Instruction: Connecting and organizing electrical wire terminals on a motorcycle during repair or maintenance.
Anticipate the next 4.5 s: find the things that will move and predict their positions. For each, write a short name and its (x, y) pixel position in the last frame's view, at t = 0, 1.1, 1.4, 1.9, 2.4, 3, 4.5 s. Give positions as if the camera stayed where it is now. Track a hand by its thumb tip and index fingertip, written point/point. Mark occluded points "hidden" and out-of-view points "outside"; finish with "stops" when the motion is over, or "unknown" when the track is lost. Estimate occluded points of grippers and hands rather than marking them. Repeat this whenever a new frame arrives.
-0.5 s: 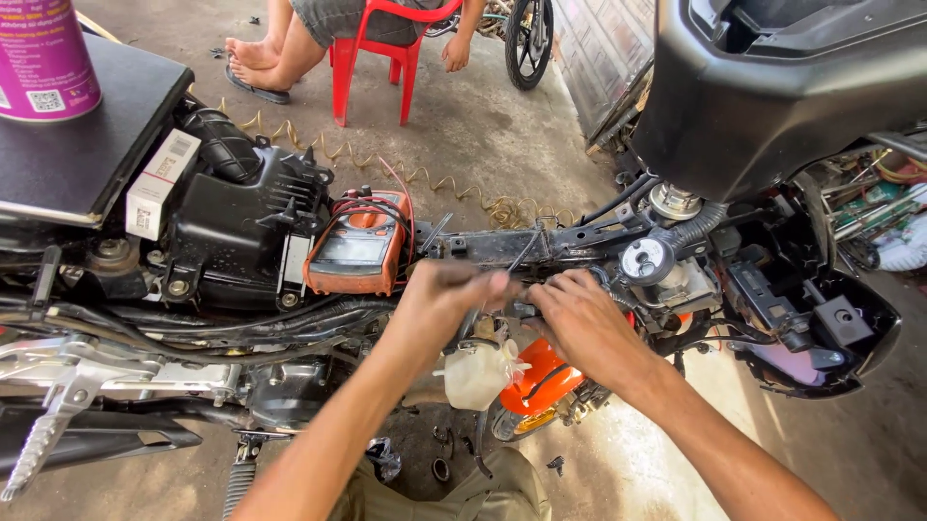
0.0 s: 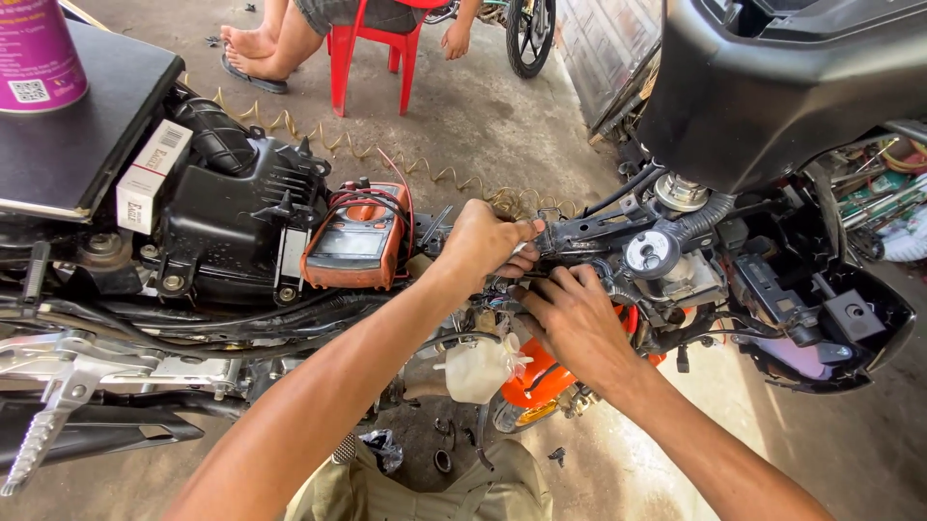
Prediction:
black electrical tape roll: (510, 240) (514, 350) (522, 352) (507, 373) (488, 383) (476, 382) (439, 298)
left hand: (540, 227)/(533, 244) (514, 346)/(507, 315) (529, 339)/(530, 316) (510, 370)/(516, 374) (485, 367)/(518, 362) (463, 357)/(498, 360) (497, 289)/(499, 297)
right hand: (521, 319)/(525, 308) (537, 334)/(533, 315) (536, 336)/(535, 321) (528, 327)/(534, 315) stops

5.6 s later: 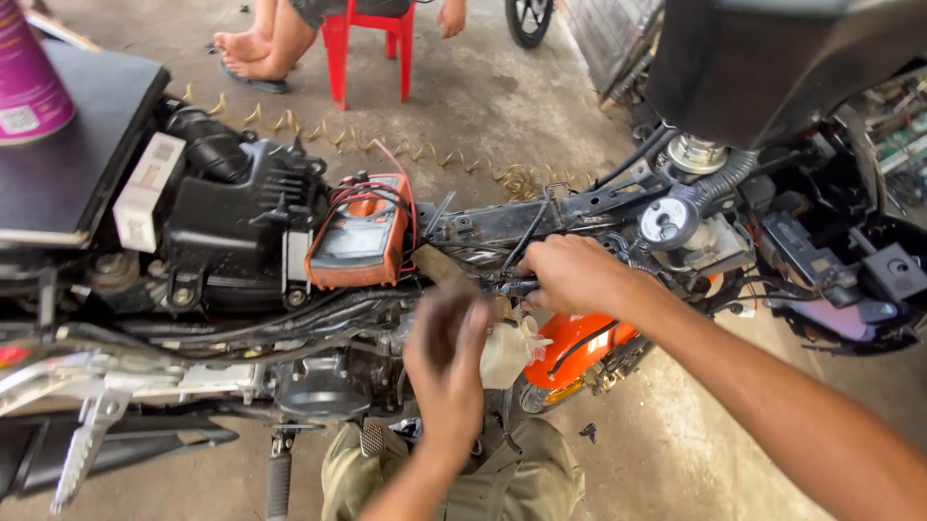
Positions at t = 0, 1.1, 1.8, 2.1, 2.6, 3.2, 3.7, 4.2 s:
black electrical tape roll: (449, 316) (520, 325) (456, 336) (487, 252) (483, 299) (478, 351) (499, 321) (475, 317)
left hand: (482, 312)/(483, 305) (539, 330)/(542, 319) (501, 338)/(507, 347) (515, 251)/(515, 270) (529, 243)/(512, 235) (496, 341)/(496, 322) (521, 311)/(529, 307) (507, 303)/(515, 321)
right hand: (526, 310)/(523, 277) (539, 305)/(542, 308) (538, 310)/(519, 280) (532, 307)/(535, 287) (515, 296)/(522, 288) (523, 307)/(530, 291) (525, 311)/(520, 305) (529, 315)/(513, 282)

